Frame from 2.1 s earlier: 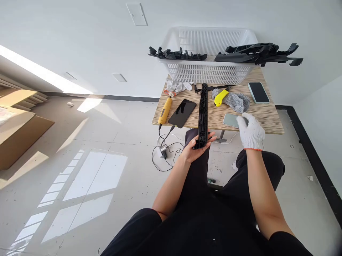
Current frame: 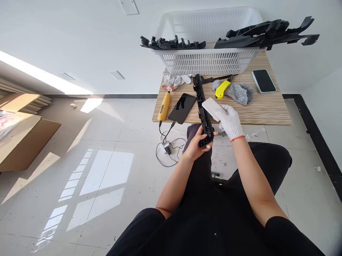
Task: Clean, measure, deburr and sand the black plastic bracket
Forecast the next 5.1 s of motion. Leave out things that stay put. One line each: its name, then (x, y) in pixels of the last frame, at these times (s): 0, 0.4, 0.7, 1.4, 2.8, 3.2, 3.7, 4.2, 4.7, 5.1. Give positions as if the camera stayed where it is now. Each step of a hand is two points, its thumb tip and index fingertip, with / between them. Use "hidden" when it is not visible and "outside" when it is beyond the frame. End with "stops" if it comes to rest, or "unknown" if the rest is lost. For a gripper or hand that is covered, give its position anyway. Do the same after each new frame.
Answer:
green and white sanding block: (214, 110) (212, 114) (211, 116) (212, 116) (213, 114) (214, 118) (214, 117) (219, 118) (212, 114) (225, 117)
right hand: (215, 108)/(217, 106) (210, 111)/(216, 120) (210, 111)/(215, 123) (211, 113)/(217, 129) (209, 111)/(218, 125) (209, 115)/(219, 127) (210, 114)/(218, 127) (217, 115)/(223, 128) (209, 111)/(219, 124) (222, 114)/(229, 127)

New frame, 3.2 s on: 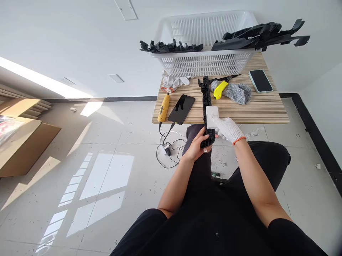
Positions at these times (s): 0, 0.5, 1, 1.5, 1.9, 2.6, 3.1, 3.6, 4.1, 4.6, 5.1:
green and white sanding block: (213, 117) (212, 117) (218, 117) (211, 114) (223, 116) (212, 115) (212, 114) (214, 116) (219, 116) (210, 115) (219, 115)
right hand: (208, 115)/(218, 127) (208, 114)/(217, 127) (216, 115)/(222, 127) (208, 111)/(218, 123) (220, 113)/(228, 126) (212, 112)/(220, 124) (213, 110)/(219, 123) (215, 113)/(221, 128) (219, 113)/(225, 127) (211, 112)/(219, 127) (220, 111)/(226, 126)

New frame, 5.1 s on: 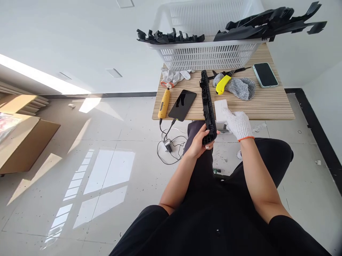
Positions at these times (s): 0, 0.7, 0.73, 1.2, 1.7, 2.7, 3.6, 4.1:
green and white sanding block: (222, 112) (224, 112) (223, 112) (216, 113) (221, 108) (211, 112) (229, 106) (224, 113)
right hand: (223, 107)/(230, 122) (225, 108)/(231, 123) (225, 107)/(231, 122) (220, 109)/(226, 125) (224, 105)/(226, 121) (215, 107)/(220, 123) (230, 117)/(234, 116) (219, 120)/(231, 115)

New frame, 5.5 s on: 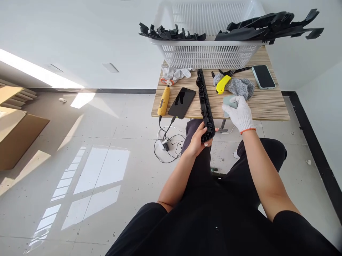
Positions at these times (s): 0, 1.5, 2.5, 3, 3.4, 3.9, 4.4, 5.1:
green and white sanding block: (230, 105) (214, 116) (221, 107) (214, 111) (210, 114) (212, 117) (214, 117) (214, 114)
right hand: (223, 107)/(229, 103) (215, 114)/(216, 109) (221, 108)/(219, 106) (216, 111)/(217, 107) (214, 110)/(218, 107) (219, 108)/(221, 106) (223, 109)/(223, 112) (219, 108)/(219, 112)

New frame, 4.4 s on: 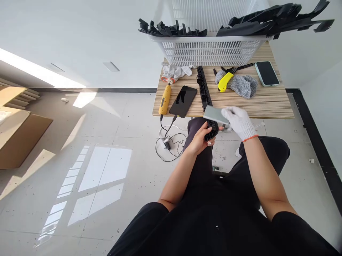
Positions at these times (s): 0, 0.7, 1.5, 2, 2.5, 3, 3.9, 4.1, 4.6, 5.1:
long black plastic bracket: (207, 102) (209, 103) (210, 103) (210, 102) (210, 102) (213, 103) stops
green and white sanding block: (216, 115) (215, 112) (215, 111) (215, 109) (214, 112) (242, 117) (228, 127) (225, 133) (231, 133) (232, 134)
left hand: (213, 128)/(216, 123) (214, 129)/(218, 123) (214, 129)/(218, 124) (215, 129)/(218, 124) (215, 128)/(219, 124) (213, 131)/(214, 120) (225, 142)/(220, 132) stops
right hand: (225, 106)/(225, 110) (221, 105)/(221, 110) (220, 102)/(222, 109) (219, 104)/(222, 111) (219, 109)/(223, 114) (244, 120)/(247, 112) (232, 118)/(234, 131) (232, 120)/(234, 132) (237, 119)/(239, 133) (238, 121)/(235, 132)

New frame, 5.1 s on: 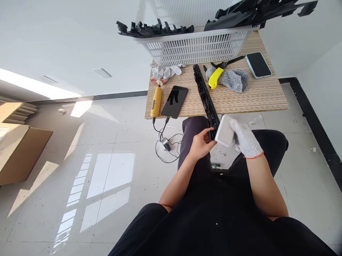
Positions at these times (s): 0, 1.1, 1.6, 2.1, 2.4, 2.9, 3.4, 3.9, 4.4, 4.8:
green and white sanding block: (226, 130) (223, 128) (225, 126) (227, 123) (227, 125) (227, 123) (225, 123) (223, 122) (230, 112) (214, 126)

